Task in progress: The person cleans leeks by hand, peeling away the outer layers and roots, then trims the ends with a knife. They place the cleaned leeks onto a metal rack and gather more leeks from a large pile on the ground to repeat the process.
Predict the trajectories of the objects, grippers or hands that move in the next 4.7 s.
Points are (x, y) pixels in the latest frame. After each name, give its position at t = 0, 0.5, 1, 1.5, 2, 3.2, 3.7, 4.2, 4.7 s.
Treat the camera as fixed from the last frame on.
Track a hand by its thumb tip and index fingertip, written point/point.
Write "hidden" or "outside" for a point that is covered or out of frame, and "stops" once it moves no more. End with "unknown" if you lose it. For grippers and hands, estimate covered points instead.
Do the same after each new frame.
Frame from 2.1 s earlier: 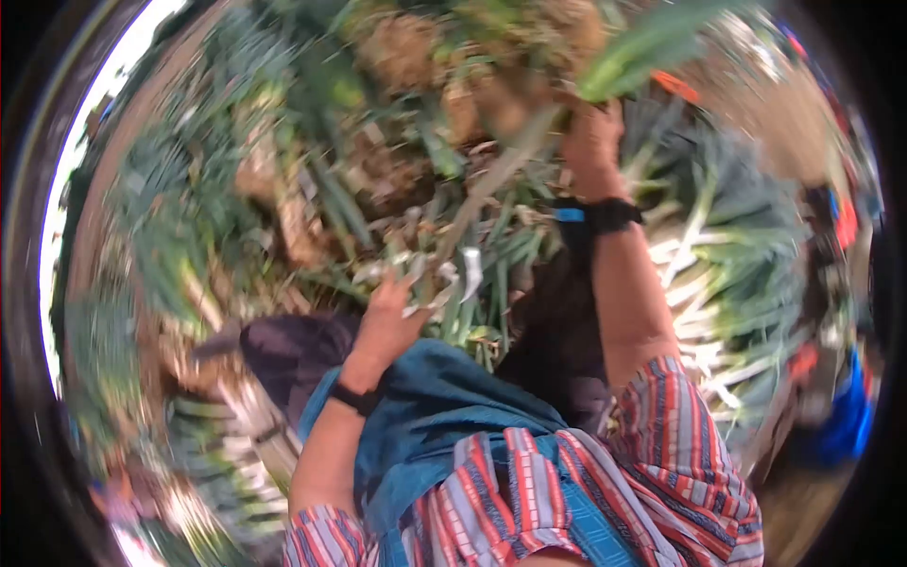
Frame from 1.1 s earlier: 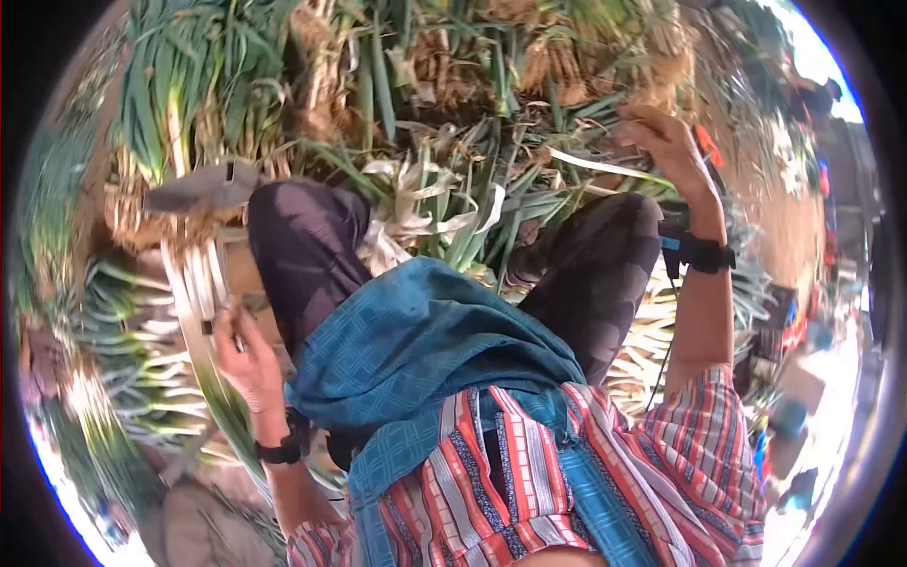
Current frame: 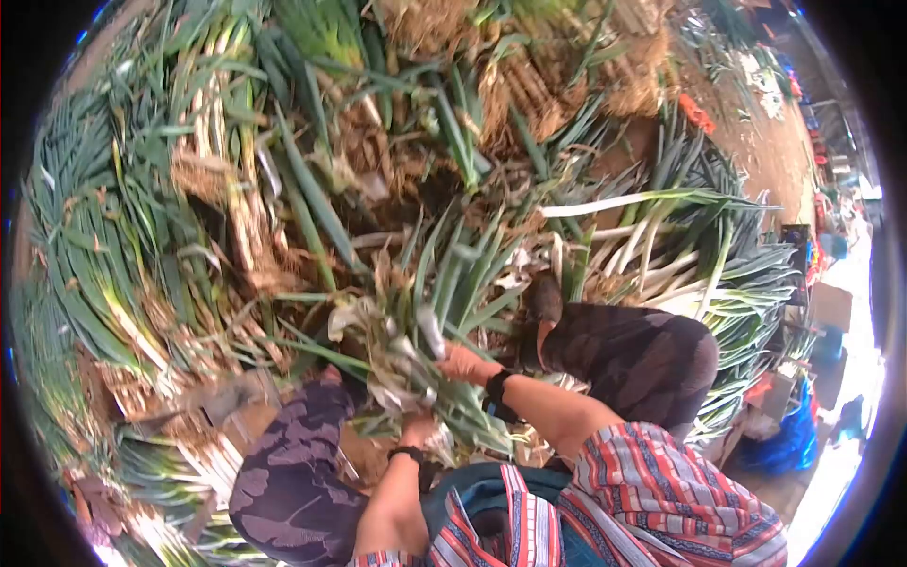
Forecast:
bundle of unpeeled leeks: (220, 78) (220, 78) (220, 78) (220, 78) (199, 49) (263, 104) stops
bundle of unpeeled leeks with bushy roots: (404, 11) (404, 11) (404, 11) (404, 11) (404, 11) (404, 11) outside outside (406, 5)
loose green leek leaves: (456, 135) (456, 135) (427, 156) (380, 298) hidden hidden hidden hidden hidden
left hand: (461, 404)/(445, 406) (459, 366)/(434, 335) (444, 374)/(424, 330) (434, 386)/(419, 327) (318, 387)/(321, 358) (379, 376)/(363, 310) (322, 301)/(309, 253) (367, 360)/(356, 295) (470, 416)/(442, 359)
right hand: (421, 361)/(427, 338) (495, 139)/(511, 147) (425, 187)/(425, 176) (373, 314)/(386, 288) (163, 179)/(181, 171) (390, 24)/(417, 26) (395, 31)/(370, 15) (350, 8)/(367, 13) (415, 138)/(427, 140)

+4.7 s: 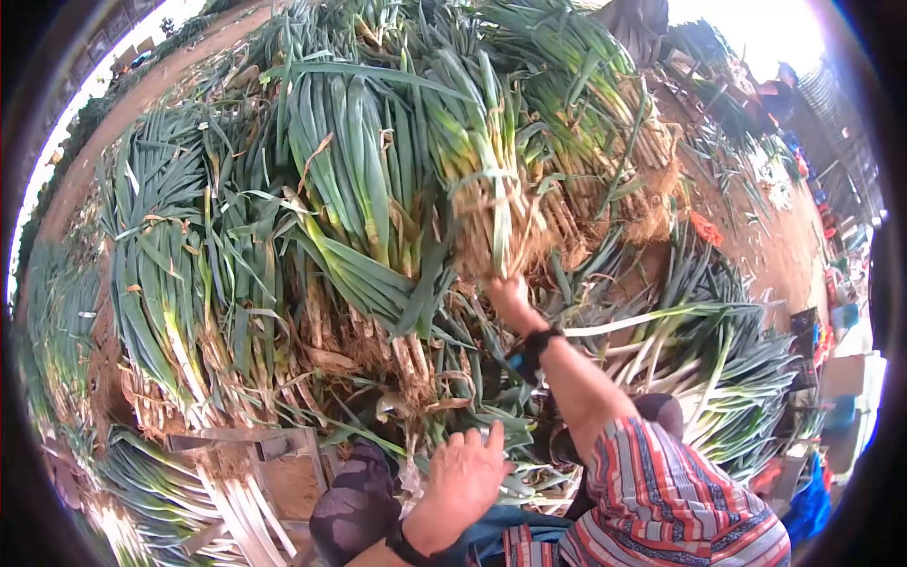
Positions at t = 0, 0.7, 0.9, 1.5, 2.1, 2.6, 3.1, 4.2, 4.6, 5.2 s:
bundle of unpeeled leeks with bushy roots: (482, 156) (485, 205) stops
long knife with orange handle: hidden outside outside outside outside outside outside (531, 378) (506, 341) (487, 352)
left hand: (509, 468)/(494, 427) (423, 554)/(389, 534) outside outside outside outside outside (520, 457)/(503, 435) (502, 447)/(493, 417) (524, 448)/(514, 421)
right hand: (482, 271)/(489, 273) (423, 514)/(406, 510) (463, 550)/(455, 542) (513, 541)/(519, 529) (541, 547)/(545, 535) (441, 545)/(450, 529) outside (535, 448)/(556, 438) (508, 406)/(523, 396) (503, 433)/(508, 417)

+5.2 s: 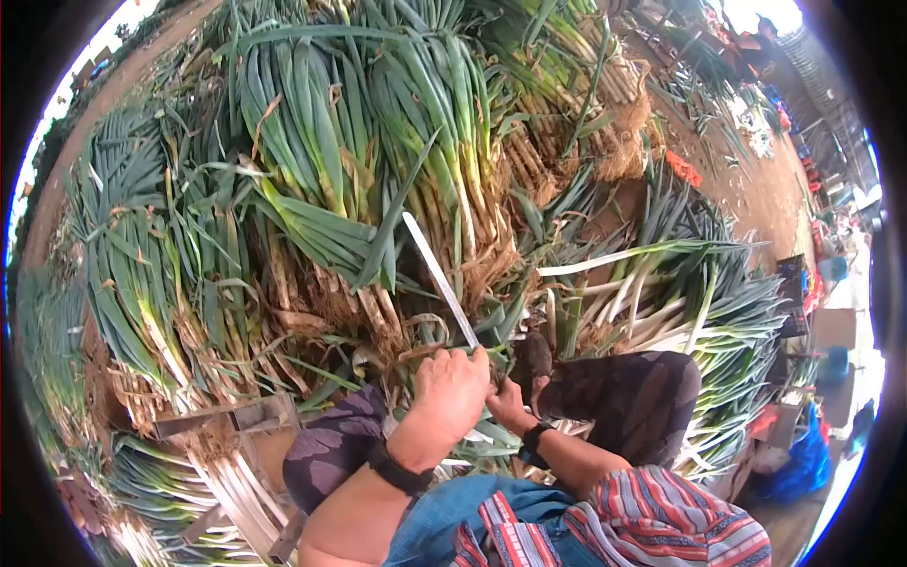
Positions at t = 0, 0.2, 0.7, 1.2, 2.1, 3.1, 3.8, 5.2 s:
long knife with orange handle: (446, 291) (436, 178) (455, 77) (401, 52) (266, 47) (226, 66) (335, 111) (518, 301)
short broken leek with fanned leaves: (315, 227) (315, 227) (315, 227) (315, 227) (315, 227) (315, 227) (315, 227) (300, 268)
left hand: (490, 389)/(476, 359) (499, 398)/(483, 364) (495, 361)/(482, 322) (488, 368)/(475, 329) (470, 351)/(451, 322) (418, 321)/(427, 304) (459, 360)/(439, 328) (342, 264)/(344, 261)
right hand: (474, 378)/(479, 361) (461, 291)/(457, 274) (477, 119)/(502, 135) (408, 66)/(418, 86) (283, 80)/(310, 86) (219, 85)/(227, 88) (329, 150)/(333, 135) (598, 422)/(600, 389)

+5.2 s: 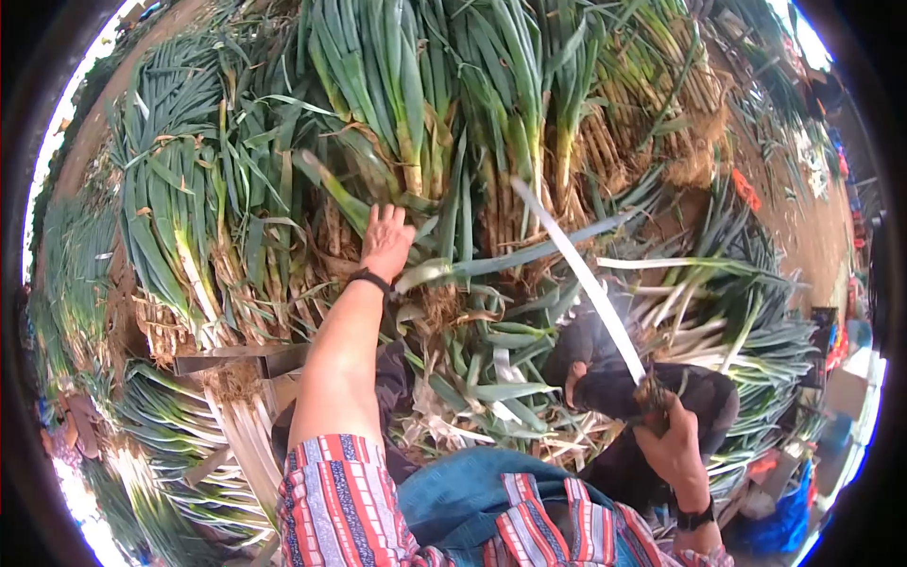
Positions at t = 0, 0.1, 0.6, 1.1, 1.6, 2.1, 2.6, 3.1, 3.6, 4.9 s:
long knife with orange handle: (592, 291) (588, 279) (494, 308) (451, 313) (431, 283) (421, 251) (430, 247) (436, 502) outside hidden
short broken leek with fanned leaves: (361, 215) (370, 245) (430, 355) (406, 338) (406, 338) (406, 338) (406, 338) (406, 338) (406, 338) (423, 359)
left hand: (420, 219)/(423, 216) (423, 273)/(429, 265) (502, 450)/(493, 434) (443, 387)/(427, 356) (461, 394)/(449, 358) (476, 396)/(467, 360) (471, 389)/(428, 381) (503, 537)/(450, 516) outside (330, 461)/(326, 442)
right hand: (644, 429)/(652, 397) (630, 421)/(638, 390) (541, 399)/(560, 385) (470, 411)/(486, 390) (444, 373)/(460, 361) (431, 294)/(435, 273) (464, 379)/(459, 359) (497, 520)/(475, 454) (514, 443)/(507, 412) (440, 353)/(440, 352)

